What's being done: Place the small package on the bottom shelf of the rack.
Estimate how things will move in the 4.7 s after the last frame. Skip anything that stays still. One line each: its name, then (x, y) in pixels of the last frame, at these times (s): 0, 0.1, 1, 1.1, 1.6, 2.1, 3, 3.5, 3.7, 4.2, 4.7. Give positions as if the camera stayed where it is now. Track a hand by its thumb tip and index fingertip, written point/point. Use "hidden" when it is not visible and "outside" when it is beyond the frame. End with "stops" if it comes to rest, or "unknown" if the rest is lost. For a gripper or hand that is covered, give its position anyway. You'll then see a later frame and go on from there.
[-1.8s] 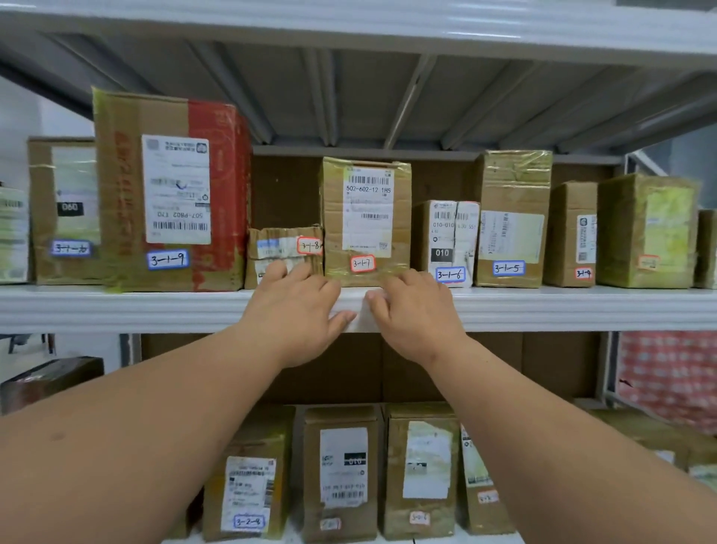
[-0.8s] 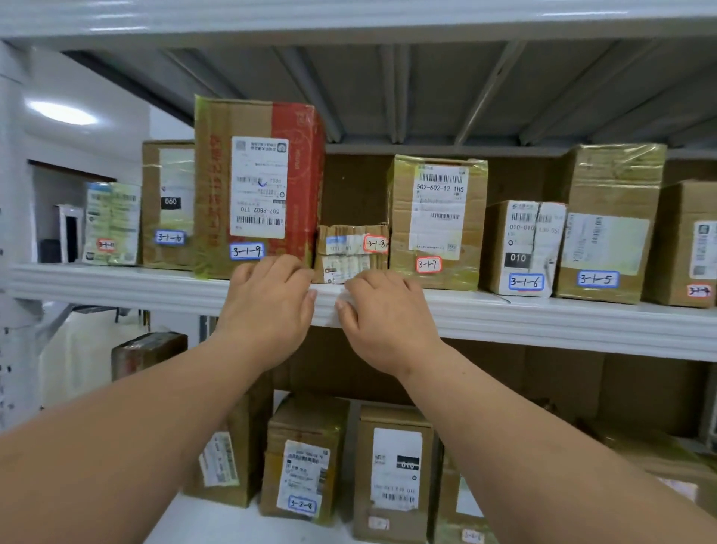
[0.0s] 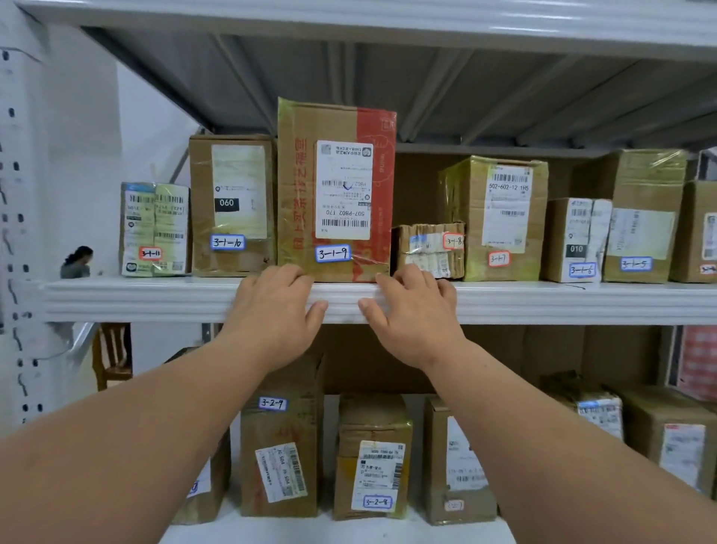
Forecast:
left hand: (325, 295)/(313, 274) (326, 296)/(312, 274) (342, 297)/(312, 281) (343, 297)/(313, 280) (416, 297)/(403, 272) (494, 281)/(470, 283) (495, 268)/(471, 276) (498, 268)/(468, 281) (501, 268)/(472, 282) (500, 269)/(470, 283) (488, 272)/(456, 279)
right hand: (364, 294)/(376, 275) (361, 295)/(376, 275) (355, 287)/(374, 281) (358, 291)/(375, 280) (471, 290)/(471, 292) (529, 283)/(523, 295) (517, 278)/(507, 285) (587, 275)/(573, 293) (593, 276)/(576, 297) (580, 274)/(570, 289) (553, 278)/(542, 291)

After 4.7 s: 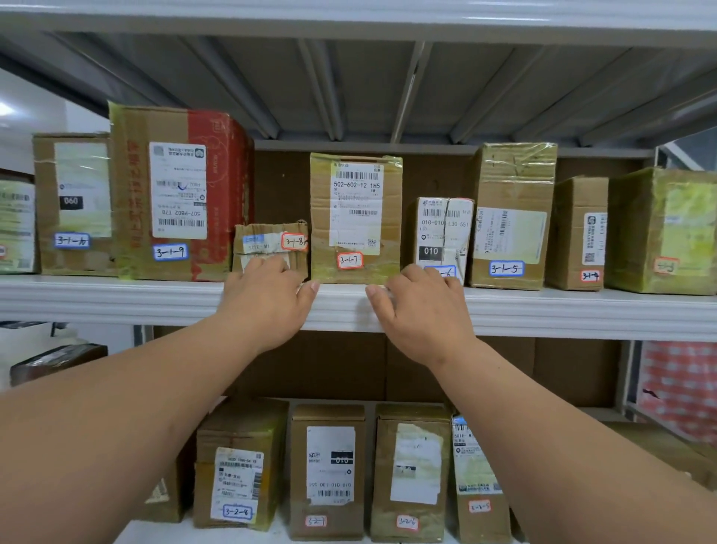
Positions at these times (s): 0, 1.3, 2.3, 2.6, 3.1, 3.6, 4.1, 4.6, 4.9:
left hand: (314, 274)/(302, 281) (262, 279)/(254, 284) outside/(12, 274) outside outside outside outside/(4, 132) (42, 149)/(61, 145) (35, 129)/(59, 140)
right hand: (373, 282)/(386, 295) (266, 282)/(286, 287) (35, 282)/(73, 290) outside/(54, 286) (1, 267)/(49, 281) (47, 253)/(70, 263) (37, 157)/(44, 141) (75, 143)/(100, 140) (82, 139)/(95, 131)

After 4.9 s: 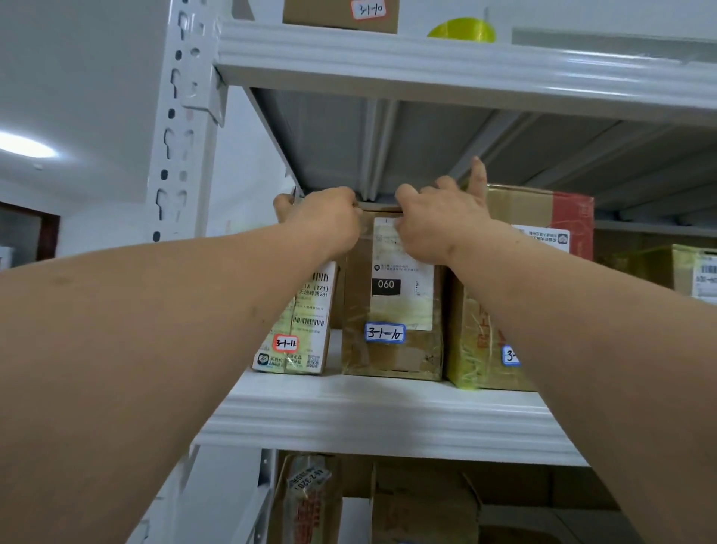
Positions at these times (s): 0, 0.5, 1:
left hand: (348, 200)/(352, 210) (341, 191)/(347, 202) (344, 214)/(347, 201)
right hand: (410, 215)/(406, 205) (419, 201)/(402, 203) (398, 232)/(394, 206)

